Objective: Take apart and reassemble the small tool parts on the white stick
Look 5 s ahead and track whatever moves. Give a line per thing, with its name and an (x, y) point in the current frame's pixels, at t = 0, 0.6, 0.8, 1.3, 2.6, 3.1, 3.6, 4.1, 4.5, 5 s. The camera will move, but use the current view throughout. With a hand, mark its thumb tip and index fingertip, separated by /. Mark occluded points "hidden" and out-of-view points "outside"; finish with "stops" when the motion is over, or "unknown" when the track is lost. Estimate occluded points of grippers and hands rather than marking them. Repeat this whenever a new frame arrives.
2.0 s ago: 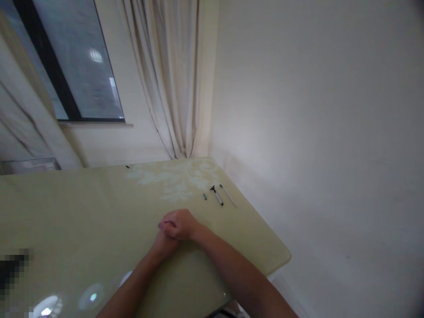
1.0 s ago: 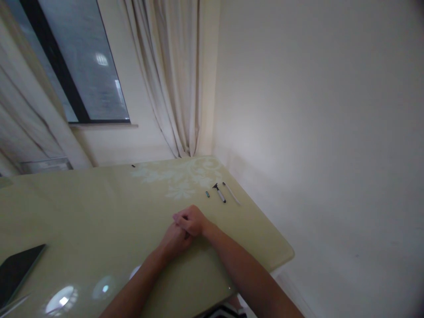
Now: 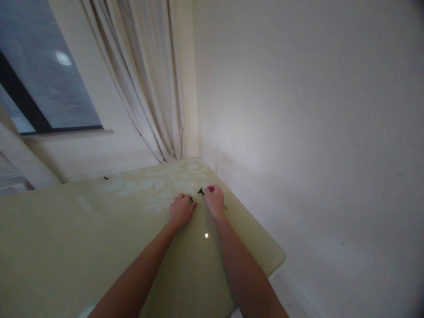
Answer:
black and silver razor handle: (203, 193) (204, 195) (194, 199) (184, 210) (155, 210) (148, 222) (147, 222) (147, 222) (147, 222) (142, 221)
green razor cartridge: (191, 200) (135, 232) (134, 229) (130, 227) (129, 224) (131, 224) (131, 223) (130, 222) (125, 226) (125, 226)
green razor cartridge: (199, 190) (199, 191) (186, 194) (174, 200) (146, 209) (140, 210) stops
white toothbrush: (226, 207) (226, 207) (226, 207) (226, 207) (226, 207) (226, 207) (226, 207) (210, 191) (201, 198) (157, 211)
left hand: (195, 202)/(192, 199) (137, 232)/(137, 228) (137, 230)/(137, 225) (133, 228)/(132, 224) (129, 227)/(131, 219) (132, 226)/(133, 220) (131, 226)/(132, 219) (131, 222)/(130, 219) (154, 225)/(149, 233) (145, 229)/(140, 239)
right hand: (208, 188)/(207, 188) (207, 198)/(204, 194) (194, 200)/(192, 196) (182, 206)/(179, 204) (154, 210)/(153, 215) (145, 213)/(150, 213) (142, 215)/(152, 212) (213, 187)/(214, 187) (209, 198)/(208, 199) (164, 217)/(164, 212)

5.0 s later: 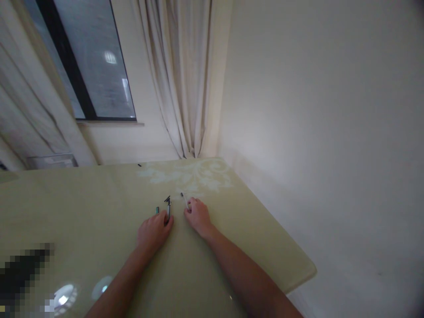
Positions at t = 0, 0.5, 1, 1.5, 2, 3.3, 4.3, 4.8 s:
black and silver razor handle: (168, 209) (167, 211) (168, 209) (167, 199) (185, 207) (185, 216) (227, 196) (208, 207)
green razor cartridge: (167, 199) (166, 198) (167, 198) (168, 185) (190, 189) (175, 213) (210, 202) (223, 198)
left hand: (171, 217)/(166, 225) (156, 210)/(155, 218) (174, 216)/(165, 224) (168, 208)/(164, 219) (184, 218)/(181, 223) (176, 218)/(177, 206) unknown
right hand: (187, 209)/(187, 204) (185, 211)/(184, 207) (187, 205)/(185, 206) (186, 200)/(184, 206) (188, 196)/(181, 205) (181, 213)/(185, 224) (231, 184)/(225, 192) (206, 192)/(203, 202)

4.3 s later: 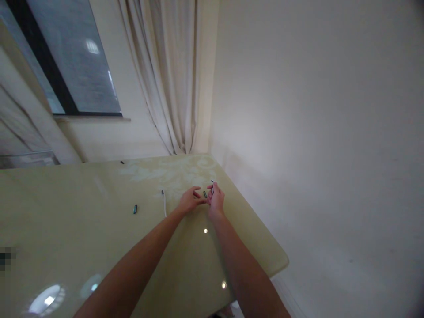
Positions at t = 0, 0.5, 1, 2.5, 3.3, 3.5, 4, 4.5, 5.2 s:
black and silver razor handle: (212, 192) (190, 203) (176, 209) (172, 213) (170, 215) (169, 216) (171, 216) (172, 212) (175, 210)
green razor cartridge: (135, 209) (135, 209) (164, 210) (158, 212) (158, 214) (158, 214) (161, 216) (161, 210) (164, 209)
green razor cartridge: (189, 199) (203, 194) stops
right hand: (215, 179)/(209, 188) (188, 189)/(186, 198) (165, 212)/(164, 213) (165, 214)/(166, 225) (163, 217)/(166, 229) (163, 217)/(166, 230) (164, 217)/(168, 231) (165, 213)/(165, 227) (168, 210)/(168, 225)

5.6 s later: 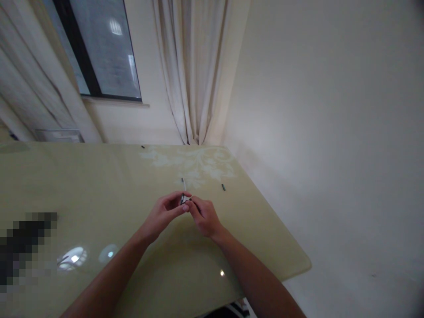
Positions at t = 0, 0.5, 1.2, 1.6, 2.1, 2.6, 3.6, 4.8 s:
black and silver razor handle: (191, 201) (192, 201) (193, 201) (192, 202) (193, 201) (194, 196) (231, 185) hidden
green razor cartridge: (182, 200) (183, 199) (184, 200) (183, 199) (183, 199) (180, 189) (226, 180) hidden
green razor cartridge: (224, 187) (224, 187) (224, 187) (224, 187) (224, 187) (224, 187) (224, 187) (207, 194)
white toothbrush: (184, 187) (184, 187) (184, 187) (184, 187) (184, 187) (184, 187) (178, 197) (231, 177)
left hand: (189, 206)/(191, 196) (185, 203)/(189, 193) (188, 203)/(191, 195) (187, 203)/(190, 191) (187, 206)/(190, 195) (179, 195)/(182, 186) (175, 204)/(171, 207) (206, 196)/(204, 191)
right hand: (187, 202)/(187, 212) (188, 201)/(188, 212) (188, 202)/(188, 213) (188, 201)/(188, 213) (187, 202)/(186, 213) (191, 195)/(190, 195) (229, 183)/(229, 186) (224, 176)/(221, 189)

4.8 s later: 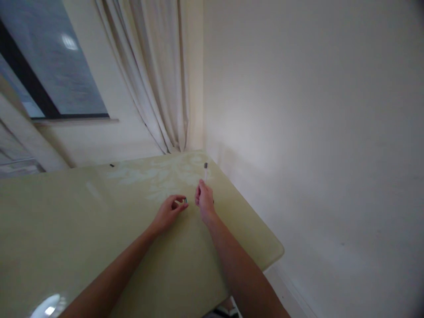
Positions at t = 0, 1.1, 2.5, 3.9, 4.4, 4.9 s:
green razor cartridge: (185, 201) (159, 216) (146, 211) (143, 210) stops
white toothbrush: (204, 180) (173, 203) (165, 207) (163, 206) (164, 205) (163, 210)
left hand: (186, 203)/(184, 199) (164, 218)/(158, 211) (154, 213)/(146, 208) stops
right hand: (200, 180)/(198, 194) (165, 213)/(168, 217) (169, 208)/(169, 215) stops

